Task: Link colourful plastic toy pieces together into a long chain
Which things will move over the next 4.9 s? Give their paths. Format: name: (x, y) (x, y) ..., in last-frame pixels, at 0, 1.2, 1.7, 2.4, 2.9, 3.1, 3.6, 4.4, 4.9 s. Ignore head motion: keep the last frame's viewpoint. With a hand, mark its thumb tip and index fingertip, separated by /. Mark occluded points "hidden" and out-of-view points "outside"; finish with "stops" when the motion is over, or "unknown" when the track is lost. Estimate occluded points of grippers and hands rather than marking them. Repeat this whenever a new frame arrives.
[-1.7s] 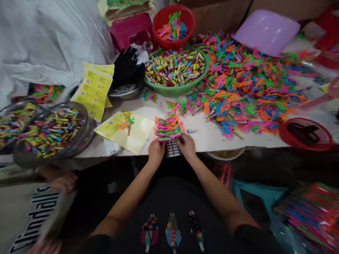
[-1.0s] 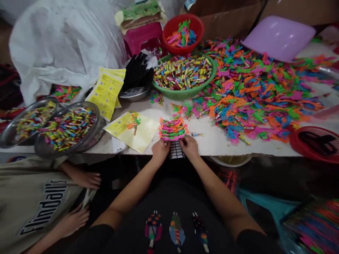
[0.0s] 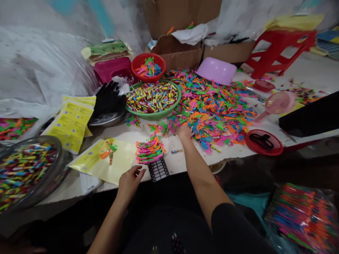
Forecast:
blue and orange toy gun: hidden (171, 155) (164, 158) (159, 160) (159, 159) (158, 160) (158, 160) hidden hidden
green and pink toy gun: hidden (144, 171) (151, 165) (149, 163) (146, 164) (146, 164) (146, 164) hidden hidden
left hand: (144, 169)/(143, 168) (147, 170)/(147, 169) (152, 166)/(149, 169) (152, 166)/(148, 170) (152, 165)/(147, 171) (152, 166)/(148, 168) (151, 167)/(148, 171) (160, 180)/(161, 180) (173, 176)/(173, 165)
right hand: (175, 126)/(177, 128) (164, 160)/(165, 158) (163, 161)/(163, 160) (163, 161)/(162, 162) (163, 161)/(163, 163) (163, 161)/(163, 162) (163, 162)/(163, 162) (188, 134)/(190, 131) (177, 165)/(175, 161)

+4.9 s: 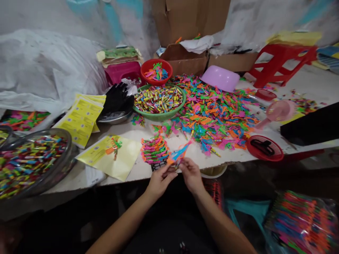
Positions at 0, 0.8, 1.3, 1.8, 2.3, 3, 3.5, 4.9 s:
blue and orange toy gun: (179, 153) (168, 159) (160, 163) (157, 160) (157, 160) (157, 160) (157, 160) hidden
small blue candy tube: (178, 151) (178, 151) (178, 151) (177, 154) (180, 151) (209, 107) hidden hidden
bunch of orange and green toy pieces: (114, 146) (114, 146) (114, 146) (114, 146) (114, 146) (119, 143) (122, 140) (119, 146)
left hand: (176, 173)/(175, 163) (163, 180)/(164, 173) (163, 178)/(163, 170) (147, 172)/(150, 171) (147, 131)/(147, 128) (126, 139)/(121, 136) (122, 143)/(121, 141) (154, 162)/(151, 159)
right hand: (180, 162)/(178, 159) (167, 162)/(168, 163) (165, 163)/(166, 165) (173, 156)/(173, 153) (179, 152)/(179, 149) (207, 106)/(208, 109) unknown

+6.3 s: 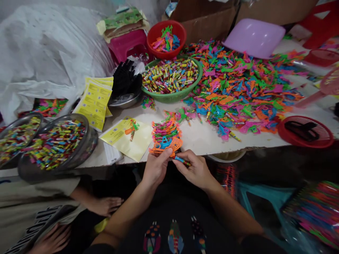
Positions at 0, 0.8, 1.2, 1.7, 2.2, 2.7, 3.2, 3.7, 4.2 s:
orange toy gun: (167, 147) (170, 154) (158, 157) (155, 151) (163, 148) (167, 147) (166, 146) (166, 146) (168, 145)
left hand: (171, 148)/(171, 144) (173, 167)/(172, 164) (163, 165)/(163, 161) (162, 157)/(160, 154) (165, 151)/(162, 149) (165, 149)/(161, 150) (165, 148)/(161, 149) (165, 149)/(163, 152) (138, 137)/(135, 136)
right hand: (176, 162)/(176, 158) (173, 166)/(170, 168) (164, 165)/(157, 163) (178, 151)/(176, 150) (177, 147)/(178, 146) (176, 147)/(177, 146) (176, 148)/(177, 145) (176, 146)/(178, 145) (183, 138)/(182, 138)

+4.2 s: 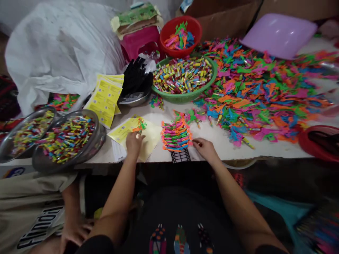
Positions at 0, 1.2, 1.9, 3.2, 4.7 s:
bunch of orange and green toy pieces: (139, 127) (155, 43) (174, 41) hidden hidden
pink and green toy gun: (195, 117) (197, 125) (197, 123) (185, 174) (179, 150)
left hand: (145, 138)/(143, 136) (157, 53)/(157, 58) (175, 49)/(171, 44) (190, 177)/(190, 168) (178, 163)/(180, 152)
right hand: (192, 142)/(191, 141) (196, 131)/(198, 133) (196, 131)/(197, 132) (187, 171)/(184, 166) (184, 152)/(184, 151)

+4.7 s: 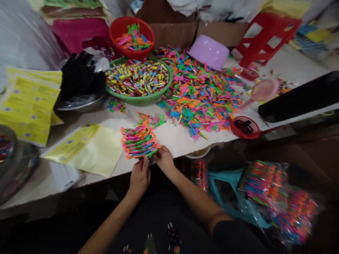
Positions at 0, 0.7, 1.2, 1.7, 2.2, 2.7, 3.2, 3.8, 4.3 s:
black plastic rack of colourful toys: (141, 144) (144, 140) (145, 142) (151, 151) (150, 147) (153, 144) stops
pink and green toy gun: (147, 153) (150, 146) hidden hidden hidden hidden hidden hidden hidden
pink and blue toy gun: hidden (201, 141) (170, 143) (183, 146) (161, 152) (156, 144) (159, 142) (157, 142) hidden
blue and orange toy gun: hidden hidden hidden hidden hidden hidden hidden (176, 132) (169, 136)
left hand: (148, 166)/(148, 155) (154, 163)/(148, 151) (164, 173)/(161, 161) (162, 150)/(165, 147) (157, 144)/(163, 139) (164, 152)/(163, 137) (159, 149)/(162, 136) (157, 149)/(164, 127) (157, 150)/(165, 126)
right hand: (153, 153)/(153, 153) (192, 135)/(192, 134) (160, 147)/(161, 144) (168, 155)/(171, 154) (154, 157)/(157, 154) (154, 159)/(155, 153) (189, 130)/(189, 130) (167, 137)/(164, 135) (164, 143)/(160, 140)

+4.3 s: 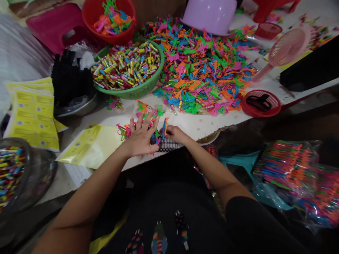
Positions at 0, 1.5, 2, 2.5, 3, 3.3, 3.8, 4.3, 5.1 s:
blue and orange toy gun: (165, 128) (159, 133) (159, 133) hidden hidden hidden hidden hidden hidden
orange, blue and pink toy gun: hidden (175, 103) (170, 144) (161, 139) (160, 141) (160, 138) (160, 137) (160, 137) hidden
green toy gun: hidden hidden hidden hidden hidden hidden (182, 114) (182, 108) (164, 135)
left hand: (155, 145)/(160, 118) (155, 145)/(163, 123) (155, 146)/(164, 123) (159, 146)/(165, 123) (159, 145)/(165, 123) (164, 151)/(165, 123) (159, 150)/(164, 124) stops
right hand: (164, 135)/(160, 133) (171, 111)/(172, 109) (165, 148)/(164, 146) (161, 151)/(160, 149) (160, 152)/(159, 150) (162, 149)/(161, 147) (183, 122)/(182, 116) (184, 120)/(184, 116) (168, 136)/(163, 133)

